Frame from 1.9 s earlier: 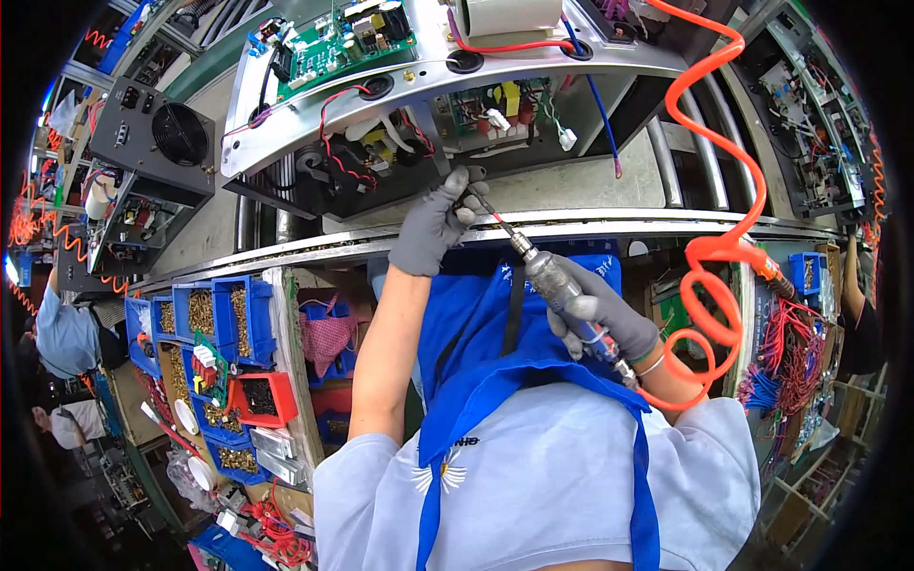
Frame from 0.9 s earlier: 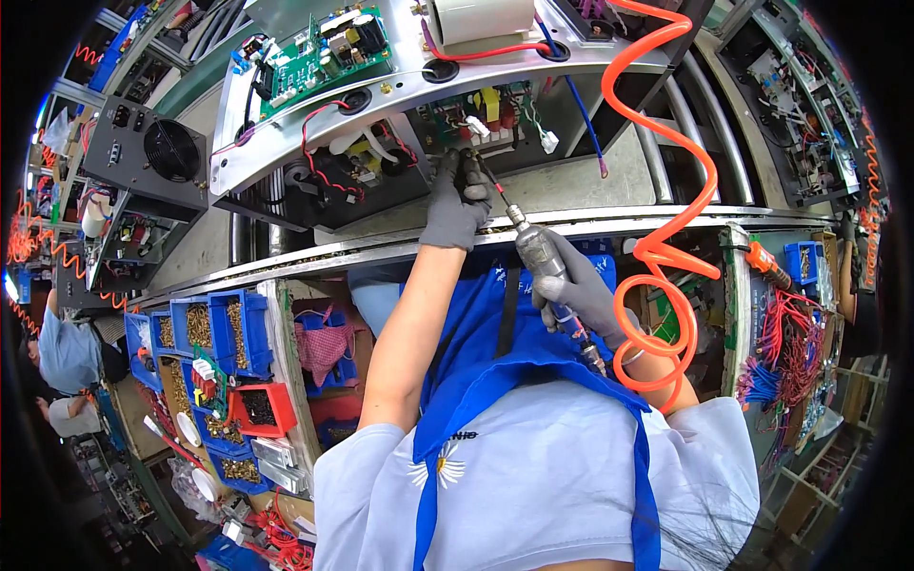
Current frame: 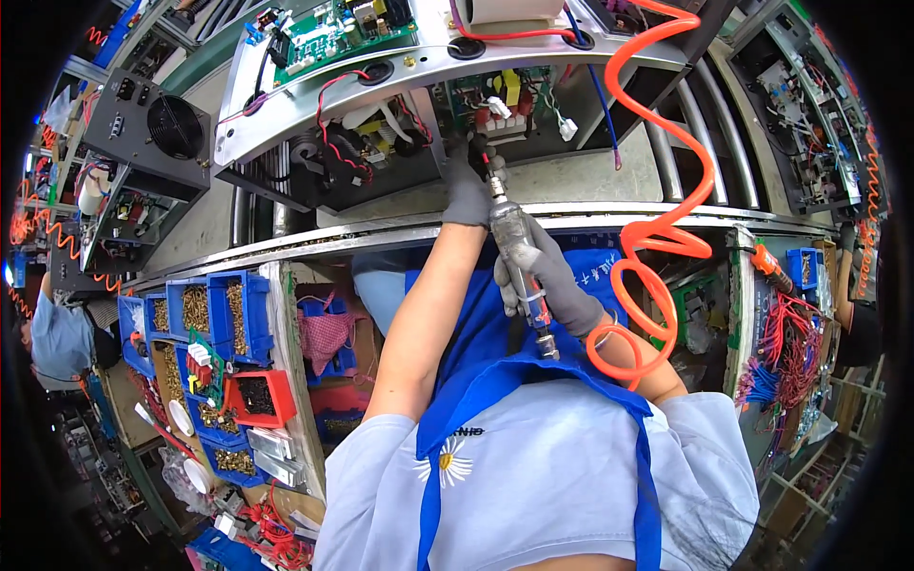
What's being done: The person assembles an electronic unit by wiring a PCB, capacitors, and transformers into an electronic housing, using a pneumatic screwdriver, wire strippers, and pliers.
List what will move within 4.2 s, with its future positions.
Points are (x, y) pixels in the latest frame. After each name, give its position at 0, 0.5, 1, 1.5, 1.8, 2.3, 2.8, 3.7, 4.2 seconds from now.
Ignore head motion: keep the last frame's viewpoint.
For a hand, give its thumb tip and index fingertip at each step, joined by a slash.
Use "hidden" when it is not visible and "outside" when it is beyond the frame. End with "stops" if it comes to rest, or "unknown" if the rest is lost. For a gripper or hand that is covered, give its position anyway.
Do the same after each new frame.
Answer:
pneumatic screwdriver with orange coiled hose: (516, 250) (518, 250) (597, 281) (624, 274) (634, 270) (658, 268) (676, 271) (675, 285) (646, 254)
small brass screw: hidden hidden hidden (525, 159) (551, 158) (590, 136) (611, 127) (592, 152) hidden
left hand: (455, 135)/(478, 140) (469, 139)/(485, 139) (478, 161)/(489, 167) (515, 144)/(532, 161) (537, 147)/(547, 155) (531, 121)/(557, 128) (548, 81)/(553, 81) (571, 89)/(573, 105) (576, 92)/(585, 107)
right hand: (513, 249)/(500, 221) (518, 246)/(500, 224) (618, 292)/(572, 260) (641, 284)/(595, 252) (666, 271)/(611, 258) (692, 279)/(633, 244) (720, 297)/(646, 248) (713, 304)/(647, 265) (673, 249)/(625, 234)

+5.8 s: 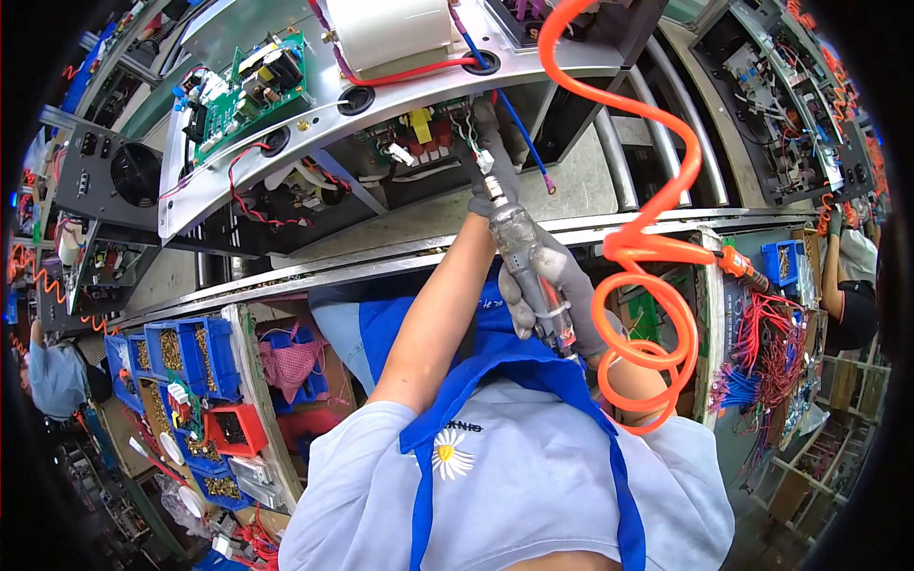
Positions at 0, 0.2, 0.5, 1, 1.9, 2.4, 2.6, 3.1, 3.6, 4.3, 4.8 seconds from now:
pneumatic screwdriver with orange coiled hose: (523, 257) (534, 268) (559, 304) (554, 307) (557, 306) (581, 313) (590, 317) (655, 296) (661, 288) (592, 292) (561, 267)
blue wire with ring terminal: (524, 133) (524, 133) (524, 133) (524, 133) (524, 133) (524, 133) (524, 133) (520, 151) (495, 146) (522, 114) (534, 111)
small brass screw: hidden hidden hidden hidden (460, 198) (476, 196) (489, 195) (585, 99) (603, 91) hidden hidden
left hand: (477, 108)/(505, 122) (486, 181)/(487, 170) (442, 208)/(445, 202) (434, 193)/(446, 191) (442, 189)/(458, 188) (458, 186)/(475, 181) (465, 180)/(489, 179) (524, 227)/(526, 222) (409, 179)/(423, 193) (489, 124)/(493, 137) (488, 134)/(495, 126)
right hand: (540, 250)/(499, 240) (558, 262)/(510, 247) (583, 310)/(533, 280) (576, 321)/(532, 280) (580, 319)/(536, 281) (623, 328)/(555, 298) (624, 339)/(562, 290) (700, 341)/(621, 269) (710, 325)/(630, 250) (635, 299)/(569, 275) (597, 242)/(538, 259)

